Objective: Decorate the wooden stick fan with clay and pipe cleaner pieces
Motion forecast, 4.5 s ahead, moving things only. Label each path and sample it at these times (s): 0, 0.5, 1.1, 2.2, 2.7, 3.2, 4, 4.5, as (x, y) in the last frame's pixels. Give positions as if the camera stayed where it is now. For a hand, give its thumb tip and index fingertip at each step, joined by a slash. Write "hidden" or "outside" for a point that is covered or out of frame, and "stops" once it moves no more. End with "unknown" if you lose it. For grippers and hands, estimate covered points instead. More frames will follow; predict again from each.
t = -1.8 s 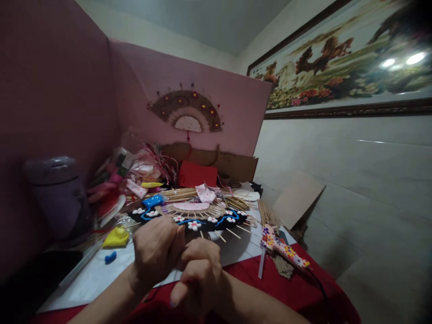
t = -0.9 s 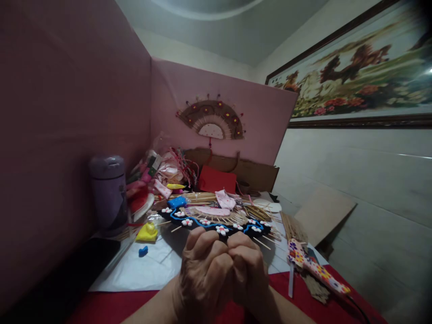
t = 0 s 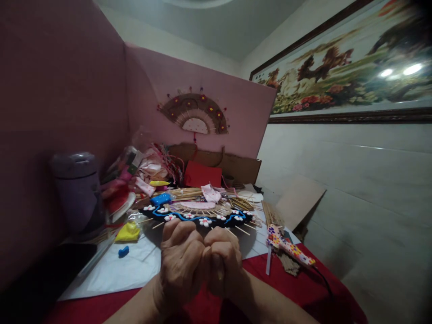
right hand: (213, 257)/(208, 260) (217, 262)/(208, 260) (218, 273)/(208, 261) (230, 183)/(232, 182) (230, 182)/(232, 180) (242, 168)/(243, 170) (240, 183)/(242, 181) (234, 183)/(237, 184)

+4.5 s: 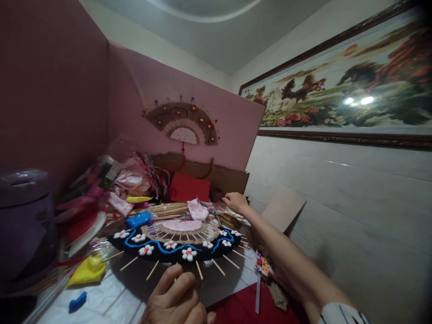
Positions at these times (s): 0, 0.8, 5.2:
pale pink patterned cloth: (197, 210) (197, 210) (199, 185)
left hand: (207, 297)/(198, 320) (208, 293)/(217, 291) unknown
right hand: (223, 200)/(226, 200) (203, 211)/(200, 216) (216, 163)/(218, 165)

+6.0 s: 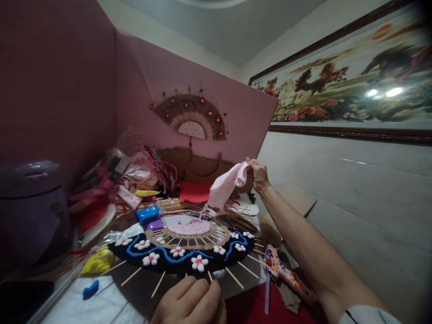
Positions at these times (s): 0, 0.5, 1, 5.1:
pale pink patterned cloth: (226, 186) (205, 207) (221, 202) (219, 208)
right hand: (247, 158)/(247, 168) (208, 209)/(207, 209) (206, 213)/(205, 215) (189, 179)/(191, 178)

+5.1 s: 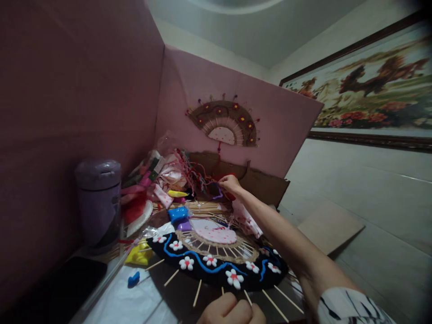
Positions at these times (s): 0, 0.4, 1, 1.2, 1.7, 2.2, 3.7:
short blue pipe cleaner piece: (219, 193) (223, 187) (251, 219) (256, 251) (251, 273) hidden (257, 252)
right hand: (217, 182)/(218, 182) (227, 181)/(227, 184) (266, 216)/(261, 213) (278, 255)/(271, 253) (272, 285)/(270, 288) outside (264, 253)/(257, 253)

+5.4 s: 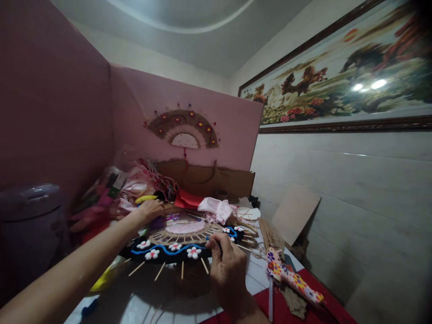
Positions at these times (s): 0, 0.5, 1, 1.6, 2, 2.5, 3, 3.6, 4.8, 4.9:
short blue pipe cleaner piece: (209, 238) hidden hidden hidden hidden hidden hidden (213, 224) (189, 242) (190, 244)
left hand: (161, 214)/(164, 218) (183, 212)/(184, 206) (195, 219)/(199, 217) unknown
right hand: (214, 240)/(210, 244) (212, 242)/(208, 245) (211, 243)/(206, 246) (210, 246)/(204, 250) (207, 245)/(203, 249) (209, 233)/(204, 238) (211, 234)/(207, 233) (217, 225)/(212, 225) (202, 250)/(194, 249) (202, 250)/(194, 249)

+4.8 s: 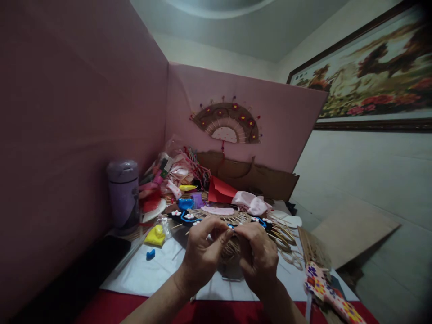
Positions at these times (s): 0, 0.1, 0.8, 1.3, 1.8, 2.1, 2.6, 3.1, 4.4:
short blue pipe cleaner piece: (231, 227) (232, 229) (235, 231) (237, 233) (236, 237) (239, 244) (241, 242) (241, 239) hidden
left hand: (231, 230)/(229, 238) (231, 231)/(229, 239) (238, 241)/(237, 247) (241, 236)/(237, 239) (240, 237)/(238, 242) (240, 241)/(238, 248) (241, 237)/(239, 249) (242, 238)/(239, 244) (234, 237)/(241, 240)
right hand: (241, 237)/(235, 234) (242, 237)/(235, 234) (243, 242)/(239, 238) (243, 239)/(239, 233) (241, 241)/(237, 236) (246, 243)/(240, 242) (245, 244)/(241, 241) (245, 242)/(242, 240) (245, 239)/(241, 236)

